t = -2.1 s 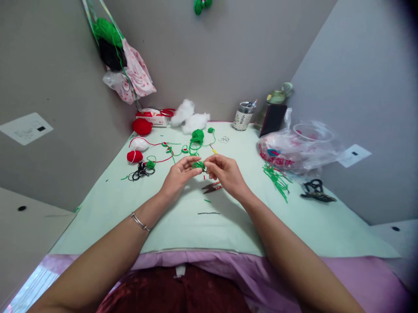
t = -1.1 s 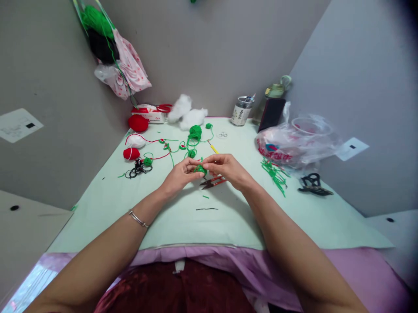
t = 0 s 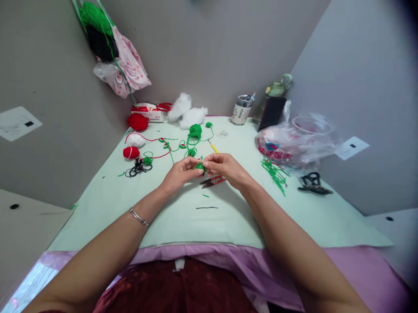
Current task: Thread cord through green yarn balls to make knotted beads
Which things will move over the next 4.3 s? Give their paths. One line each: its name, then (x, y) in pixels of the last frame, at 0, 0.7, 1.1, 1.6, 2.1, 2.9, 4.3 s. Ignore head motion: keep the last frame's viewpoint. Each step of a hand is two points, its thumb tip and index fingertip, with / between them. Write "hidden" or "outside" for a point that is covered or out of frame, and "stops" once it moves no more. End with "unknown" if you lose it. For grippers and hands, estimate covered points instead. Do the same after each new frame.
left hand: (205, 171)/(203, 166) (204, 169)/(204, 165) (203, 168)/(203, 163) (202, 166)/(201, 162) (204, 171)/(206, 166) (206, 176)/(204, 170) (199, 163)/(201, 158)
right hand: (203, 164)/(204, 166) (208, 154)/(211, 154) (206, 157)/(206, 157) (204, 164)/(205, 164) (205, 157)/(208, 157) (203, 159)/(208, 160) (215, 157)/(209, 163)

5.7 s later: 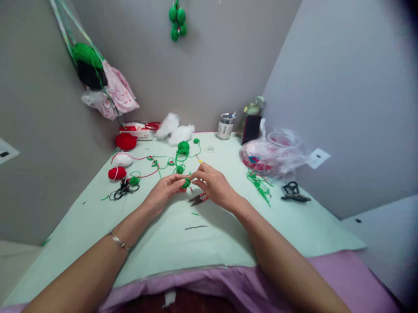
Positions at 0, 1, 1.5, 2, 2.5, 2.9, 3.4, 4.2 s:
small green yarn bead: (186, 183) (184, 182) (184, 183) (185, 183) (187, 191) (191, 193) (191, 194) (185, 189)
left hand: (188, 178)/(190, 177) (184, 175)/(188, 180) (184, 177)/(187, 181) (185, 179)/(188, 181) (190, 185)/(194, 186) (193, 188)/(197, 188) (192, 190)/(195, 190) (186, 185)/(189, 183)
right hand: (196, 180)/(192, 180) (244, 132)/(261, 126) (231, 128)/(237, 122) (199, 191)/(192, 209) (187, 183)/(187, 186) (194, 178)/(196, 182) (191, 184)/(194, 187) (192, 193)/(192, 196)

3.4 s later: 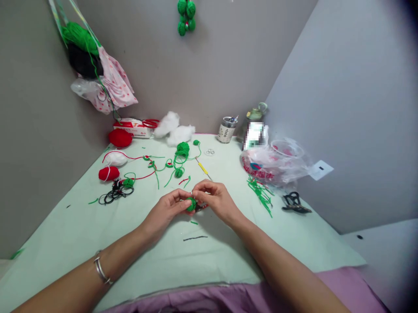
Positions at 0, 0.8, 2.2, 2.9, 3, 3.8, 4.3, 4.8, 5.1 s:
small green yarn bead: (191, 204) (184, 198) (186, 210) (188, 205) stops
left hand: (193, 200)/(194, 199) (186, 194)/(189, 192) (187, 197)/(180, 209) (186, 197)/(184, 202) (186, 197)/(183, 201) (188, 197)/(190, 195) (185, 190)/(184, 203) (186, 195)/(184, 203) (187, 196)/(184, 201)
right hand: (192, 193)/(194, 196) (191, 202)/(191, 205) (185, 202)/(186, 196) (187, 200)/(187, 202) stops

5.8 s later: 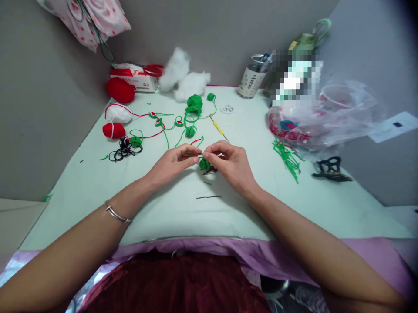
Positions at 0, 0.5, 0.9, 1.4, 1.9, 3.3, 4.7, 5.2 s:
left hand: (201, 159)/(203, 154) (205, 162)/(205, 155) (207, 164)/(201, 153) (206, 166)/(200, 154) (206, 166)/(199, 155) (207, 168)/(197, 157) stops

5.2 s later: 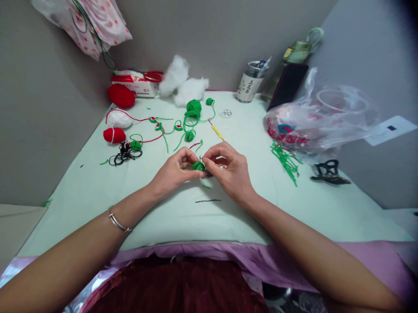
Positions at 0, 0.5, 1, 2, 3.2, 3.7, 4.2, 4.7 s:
right hand: (206, 159)/(204, 162) (206, 158)/(204, 162) (206, 158)/(205, 162) (205, 159)/(205, 163) (208, 154)/(204, 154) (208, 164)/(204, 170) (215, 149)/(213, 153) (208, 157)/(207, 162)

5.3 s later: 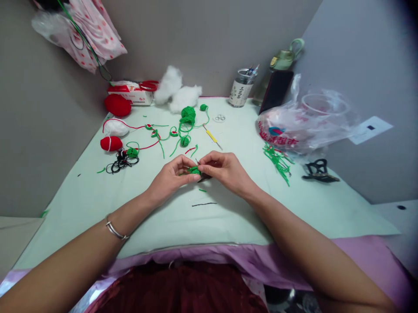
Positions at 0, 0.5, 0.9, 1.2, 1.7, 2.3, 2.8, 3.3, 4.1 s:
small green yarn bead: (195, 171) (189, 167) (190, 177) (189, 178) (189, 178) (188, 173) (198, 202) (196, 186) (194, 174)
left hand: (202, 176)/(195, 169) (194, 168)/(193, 159) (201, 165)/(203, 170) (200, 166)/(200, 172) (201, 167)/(201, 173) (197, 162)/(198, 167) (207, 252)/(232, 242) (184, 229)/(195, 231) (201, 161)/(203, 168)
right hand: (197, 168)/(199, 168) (200, 160)/(201, 162) (200, 157)/(202, 162) (208, 149)/(212, 172) (203, 162)/(205, 170) (201, 157)/(201, 160) (218, 140)/(212, 147) (210, 149)/(207, 156) (200, 158)/(199, 161)

